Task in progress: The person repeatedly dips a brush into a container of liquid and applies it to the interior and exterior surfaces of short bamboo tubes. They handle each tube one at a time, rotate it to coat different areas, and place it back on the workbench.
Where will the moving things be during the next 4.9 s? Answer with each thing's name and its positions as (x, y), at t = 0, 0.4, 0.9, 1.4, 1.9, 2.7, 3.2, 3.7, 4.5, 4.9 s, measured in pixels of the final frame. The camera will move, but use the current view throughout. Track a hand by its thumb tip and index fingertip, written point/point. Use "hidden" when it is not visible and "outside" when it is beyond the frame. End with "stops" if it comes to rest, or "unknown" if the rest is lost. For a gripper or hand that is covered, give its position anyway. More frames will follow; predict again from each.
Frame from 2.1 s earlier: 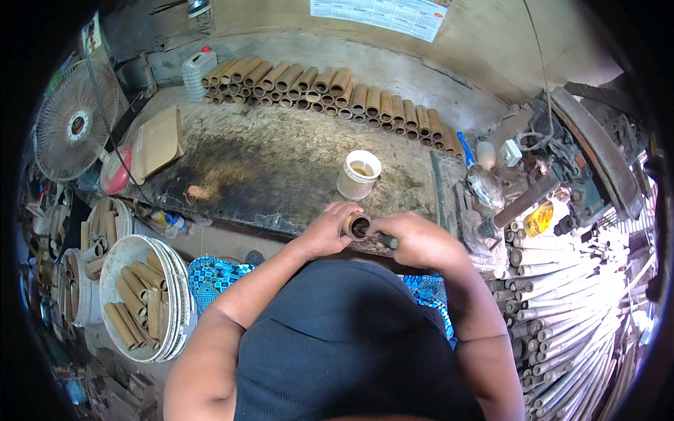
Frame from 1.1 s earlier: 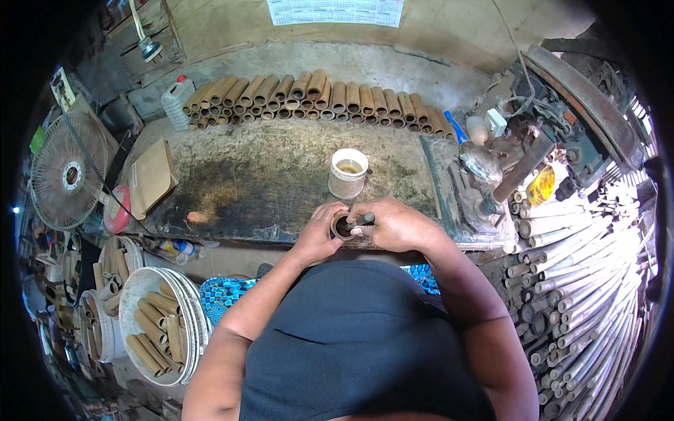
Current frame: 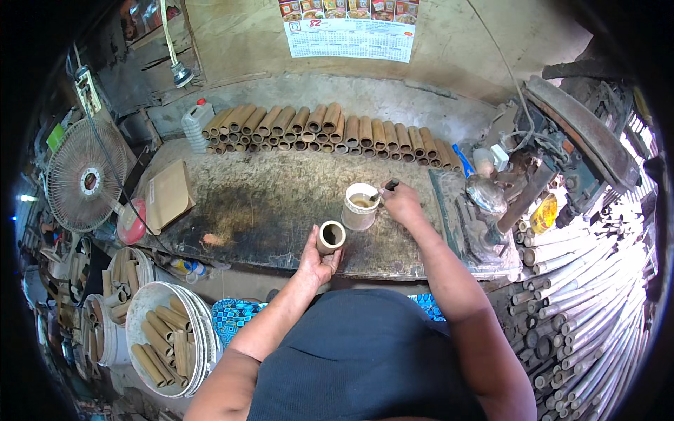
short bamboo tube: (330, 239) (317, 227) (315, 225) (321, 216) (329, 217) stops
dark-handled brush: (383, 192) (385, 191) (393, 190) (395, 188) (364, 196) (369, 206) (377, 204) (367, 193) (374, 191) (379, 200)
left hand: (311, 225)/(331, 233) (303, 222)/(322, 230) (301, 232)/(315, 239) (334, 225)/(316, 207) (341, 225)/(325, 207) stops
right hand: (382, 192)/(385, 189) (386, 191)/(387, 188) (394, 193)/(394, 190) (400, 188)/(398, 183) (371, 194)/(365, 191) (375, 205)/(370, 200) (385, 204)/(379, 199) (375, 192)/(369, 187) (380, 190)/(376, 186) (387, 200)/(382, 194)

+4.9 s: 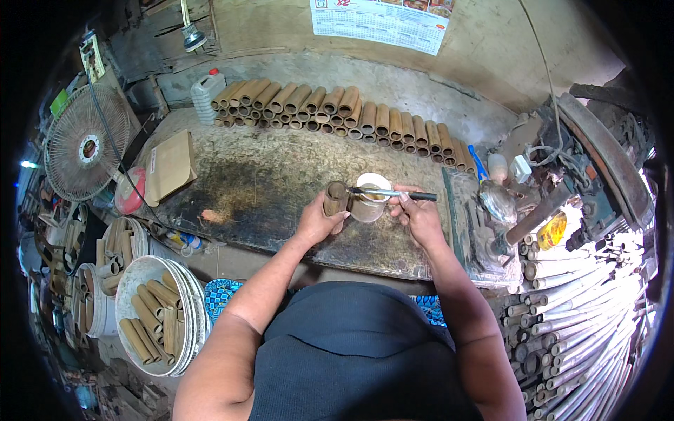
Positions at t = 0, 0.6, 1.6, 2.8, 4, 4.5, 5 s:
short bamboo tube: (335, 201) (336, 200) (334, 214) (332, 224) (343, 222) (343, 233) (334, 235)
dark-handled brush: (392, 194) (387, 208) (389, 215) (386, 227) (376, 224) (361, 239) (350, 240)
left hand: (347, 215)/(332, 193) (350, 214)/(331, 193) (348, 226)/(340, 200) (345, 240)/(346, 215) (357, 239)/(345, 209) (353, 247)/(347, 219) (347, 248)/(341, 220)
right hand: (400, 195)/(395, 188) (393, 211)/(389, 203) (394, 219)/(390, 212) (388, 223)/(383, 222) (372, 231)/(369, 223) (357, 247)/(354, 236) (354, 250)/(349, 239)

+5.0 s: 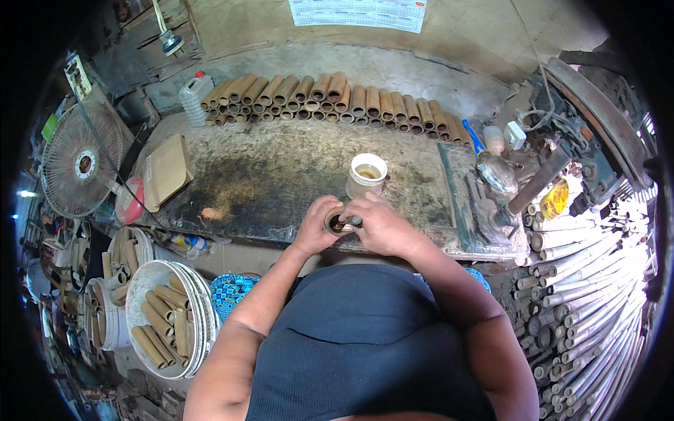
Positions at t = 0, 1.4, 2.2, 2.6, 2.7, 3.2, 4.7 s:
short bamboo tube: (334, 219) (327, 221) (330, 218) (332, 219) (332, 219) (325, 217) (325, 208)
dark-handled brush: (349, 221) (333, 225) (346, 228) (348, 229) (344, 228) (334, 223) (333, 206)
left hand: (348, 231)/(339, 203) (344, 230)/(329, 203) (343, 225)/(327, 202) stops
right hand: (353, 230)/(347, 220) (342, 232)/(331, 220) (348, 237)/(341, 226) (348, 236)/(344, 226) (347, 236)/(343, 226) (336, 228)/(331, 218) (341, 216)/(331, 204)

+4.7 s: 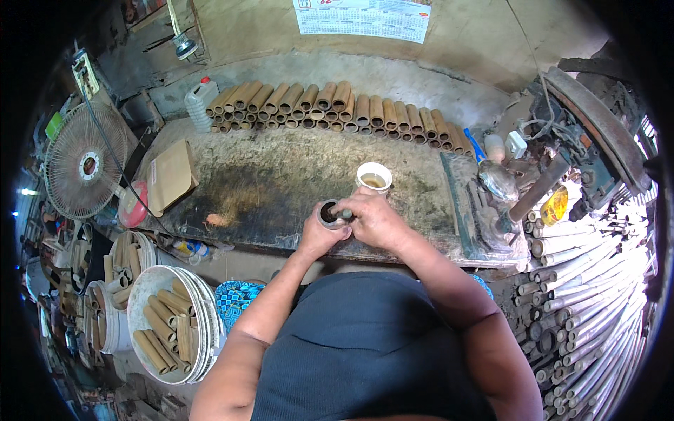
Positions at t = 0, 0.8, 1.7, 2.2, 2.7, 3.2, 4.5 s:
short bamboo tube: (331, 216) (342, 218) (359, 222) (363, 221) (366, 223) (366, 227) (363, 234)
dark-handled brush: (341, 214) (356, 215) (383, 214) (379, 219) (392, 232) (388, 226) (386, 234)
left hand: (351, 227)/(334, 205) (354, 234)/(343, 209) (362, 239)/(354, 214) (363, 238)/(358, 213) (362, 240)/(362, 210) (360, 244)/(366, 212) (362, 251)/(365, 223)
right hand: (349, 224)/(339, 212) (361, 222)/(351, 211) (382, 224)/(381, 212) (378, 227)/(377, 215) (408, 239)/(389, 228) (401, 234)/(379, 225) (395, 240)/(376, 233)

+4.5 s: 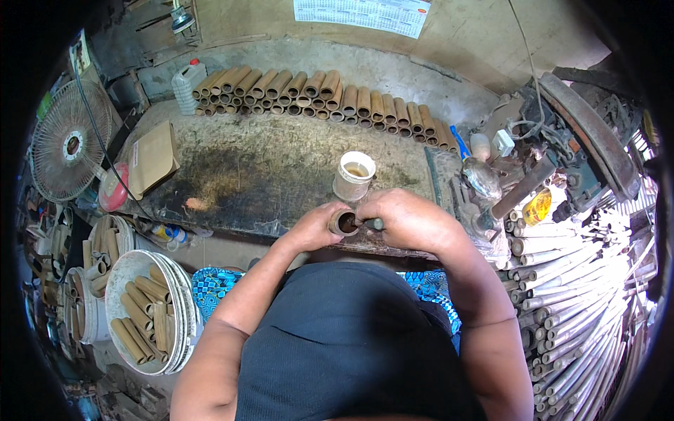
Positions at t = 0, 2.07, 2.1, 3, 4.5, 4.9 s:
short bamboo tube: (343, 223) (327, 205) (327, 206) (329, 210) (320, 200) (298, 206)
dark-handled brush: (368, 223) (396, 179) (393, 183) (370, 201) (427, 177) (386, 169)
left hand: (342, 240)/(346, 211) (338, 219)/(323, 193) (338, 220)/(324, 194) (333, 223)/(326, 196) (322, 203)/(315, 181) (277, 182)/(299, 189)
right hand: (377, 230)/(358, 221) (401, 173)/(401, 175) (398, 178)/(398, 180) (365, 205)/(369, 200) (431, 185)/(432, 175) (392, 175)/(394, 169)

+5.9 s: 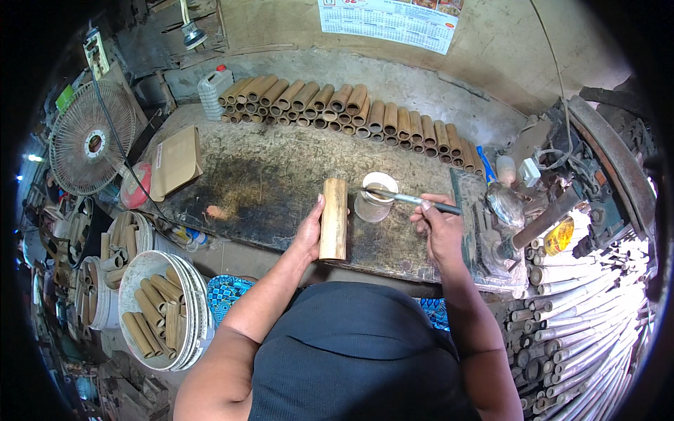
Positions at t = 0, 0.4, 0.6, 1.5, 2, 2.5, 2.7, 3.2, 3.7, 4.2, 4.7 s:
dark-handled brush: (412, 200) (392, 204) (391, 203) (390, 228) (391, 239) (422, 217) (419, 217) (410, 216) (400, 217) (393, 219) (394, 234)
left hand: (319, 195)/(343, 205) (320, 195)/(346, 205) (319, 195)/(345, 204) (317, 192)/(345, 202) (317, 192)/(344, 200) (329, 204)/(337, 206) (329, 203)/(337, 206) (317, 203)/(344, 208) (331, 213)/(349, 213) (335, 216)/(353, 218) (336, 215)/(352, 215)
right hand: (421, 204)/(420, 197) (403, 208)/(401, 199) (401, 208)/(400, 200) (402, 231)/(400, 223) (403, 242)/(401, 234) (435, 222)/(434, 213) (433, 222)/(432, 214) (420, 221)/(420, 213) (409, 222)/(408, 214) (401, 225)/(400, 217) (403, 237)/(403, 230)

